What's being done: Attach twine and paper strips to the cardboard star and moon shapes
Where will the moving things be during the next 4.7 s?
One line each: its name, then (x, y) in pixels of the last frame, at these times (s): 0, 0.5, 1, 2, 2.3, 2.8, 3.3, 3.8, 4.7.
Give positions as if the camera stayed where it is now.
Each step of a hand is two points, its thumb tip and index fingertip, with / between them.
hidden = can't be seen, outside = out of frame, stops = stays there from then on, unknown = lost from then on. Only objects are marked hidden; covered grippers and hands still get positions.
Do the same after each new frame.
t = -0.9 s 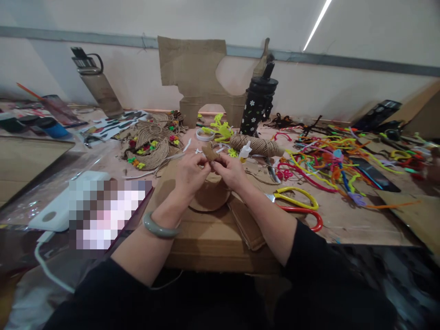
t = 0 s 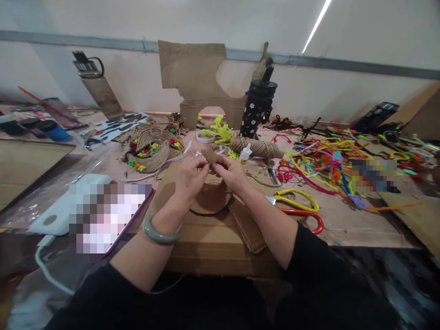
cardboard star with white paper strip: (211, 155) (211, 154) (209, 156) (211, 156) (209, 158) (208, 159) (207, 161) (203, 159) (203, 160)
short piece of jute twine: hidden hidden hidden hidden (221, 183) (213, 179) (214, 181) (213, 177) (218, 181)
left hand: (207, 165)/(209, 167) (206, 165)/(209, 166) (207, 166)/(208, 168) (205, 160)/(204, 162) (214, 165)/(206, 155) (220, 168)/(213, 163) (220, 170)/(214, 164) (214, 165)/(209, 163) (217, 165)/(210, 162)
right hand: (212, 165)/(210, 169) (212, 165)/(210, 167) (212, 168)/(207, 167) (212, 165)/(209, 165) (215, 162)/(211, 160) (214, 164)/(213, 159) (212, 165)/(211, 157) (214, 160)/(215, 161) (212, 165)/(213, 166)

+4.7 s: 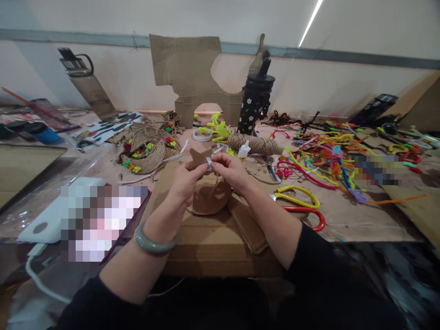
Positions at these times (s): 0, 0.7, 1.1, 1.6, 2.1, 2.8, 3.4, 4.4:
right hand: (209, 164)/(210, 165) (214, 160)/(212, 162) (210, 164)/(211, 163) (213, 157)/(215, 164) (218, 151)/(218, 159) (225, 154)/(222, 172) (214, 160)/(208, 160) (208, 165)/(209, 166)

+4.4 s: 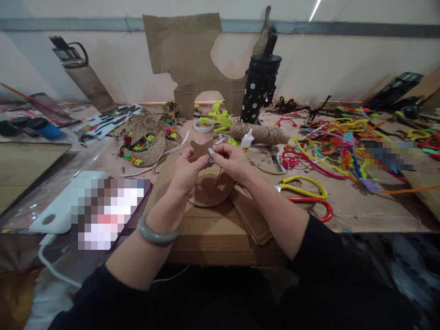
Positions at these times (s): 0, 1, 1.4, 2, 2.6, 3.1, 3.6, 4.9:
cardboard star with white paper strip: (201, 150) (208, 147) (205, 148) (204, 147) (206, 151) (211, 148) (212, 146) (217, 139)
short piece of jute twine: (218, 177) (198, 176) (219, 178) (219, 177) (219, 175) (219, 174) (217, 175) (216, 171)
left hand: (214, 157)/(208, 150) (211, 154)/(203, 146) (215, 158)/(205, 148) (216, 157)/(207, 148) (218, 159)/(211, 154) (216, 153)/(208, 160) (212, 146)/(208, 157) (208, 157)/(215, 151)
right hand: (209, 156)/(210, 158) (212, 153)/(216, 155) (210, 159)/(215, 160) (211, 156)/(214, 158) (208, 153)/(214, 160) (212, 150)/(216, 156) (212, 148)/(215, 154) (212, 146)/(216, 153)

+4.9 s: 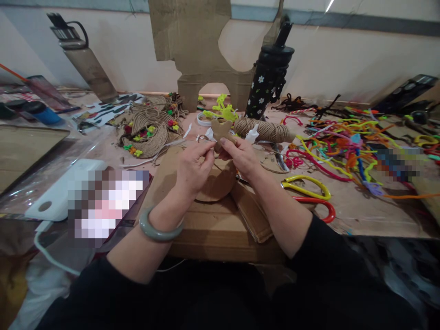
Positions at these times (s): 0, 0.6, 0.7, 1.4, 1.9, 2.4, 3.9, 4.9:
cardboard star with white paper strip: (221, 132) (222, 131) (221, 131) (220, 138) (222, 131) (213, 137) stops
short piece of jute twine: (219, 166) (213, 162) (209, 161) (207, 171) (210, 159) (214, 160) hidden (215, 170)
left hand: (211, 150)/(219, 145) (206, 142)/(200, 135) (205, 139)/(194, 131) (216, 143)/(210, 144) (202, 138)/(197, 140) (209, 146)/(209, 147) stops
right hand: (217, 138)/(219, 146) (219, 135)/(220, 146) (218, 137)/(219, 147) (214, 153)/(215, 151) (217, 143)/(216, 149) (213, 148)/(208, 151) (213, 152)/(210, 152) (213, 153)/(212, 156)

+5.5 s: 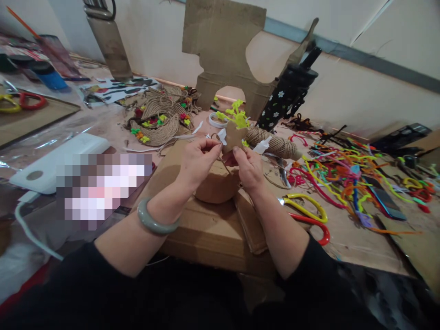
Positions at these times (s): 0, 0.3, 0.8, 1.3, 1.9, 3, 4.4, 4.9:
left hand: (221, 145)/(222, 148) (224, 146)/(223, 150) (223, 146)/(221, 148) (225, 144)/(220, 149) (230, 141)/(220, 150) (226, 148)/(218, 152) stops

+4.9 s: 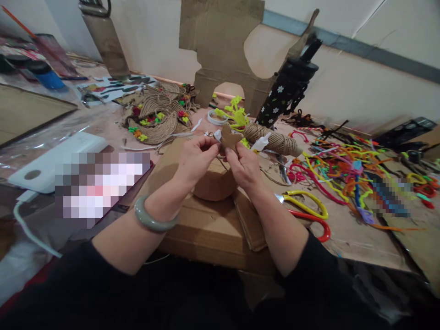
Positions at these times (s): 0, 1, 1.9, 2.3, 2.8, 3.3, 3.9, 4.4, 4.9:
cardboard star with white paper strip: (230, 139) (226, 142) (229, 140) (230, 139) (230, 140) (226, 136) (225, 137) (224, 143) (216, 147)
short piece of jute twine: (222, 164) (222, 173) (222, 165) (222, 165) (222, 171) (212, 178) (211, 170) (229, 178) (235, 177)
left hand: (222, 145)/(222, 149) (222, 148)/(221, 151) (218, 148)/(219, 151) (219, 147)/(220, 150) (222, 140)/(219, 135) (229, 147)/(219, 147) (233, 152)/(227, 149) (232, 150)/(222, 146) (230, 149)/(221, 147)
right hand: (225, 148)/(224, 154) (223, 152)/(221, 154) (224, 149)/(228, 158) (226, 147)/(226, 155) (228, 148)/(228, 147) (233, 139)/(233, 139) (228, 144)/(228, 151) (239, 135)/(233, 153) (229, 152)/(227, 153)

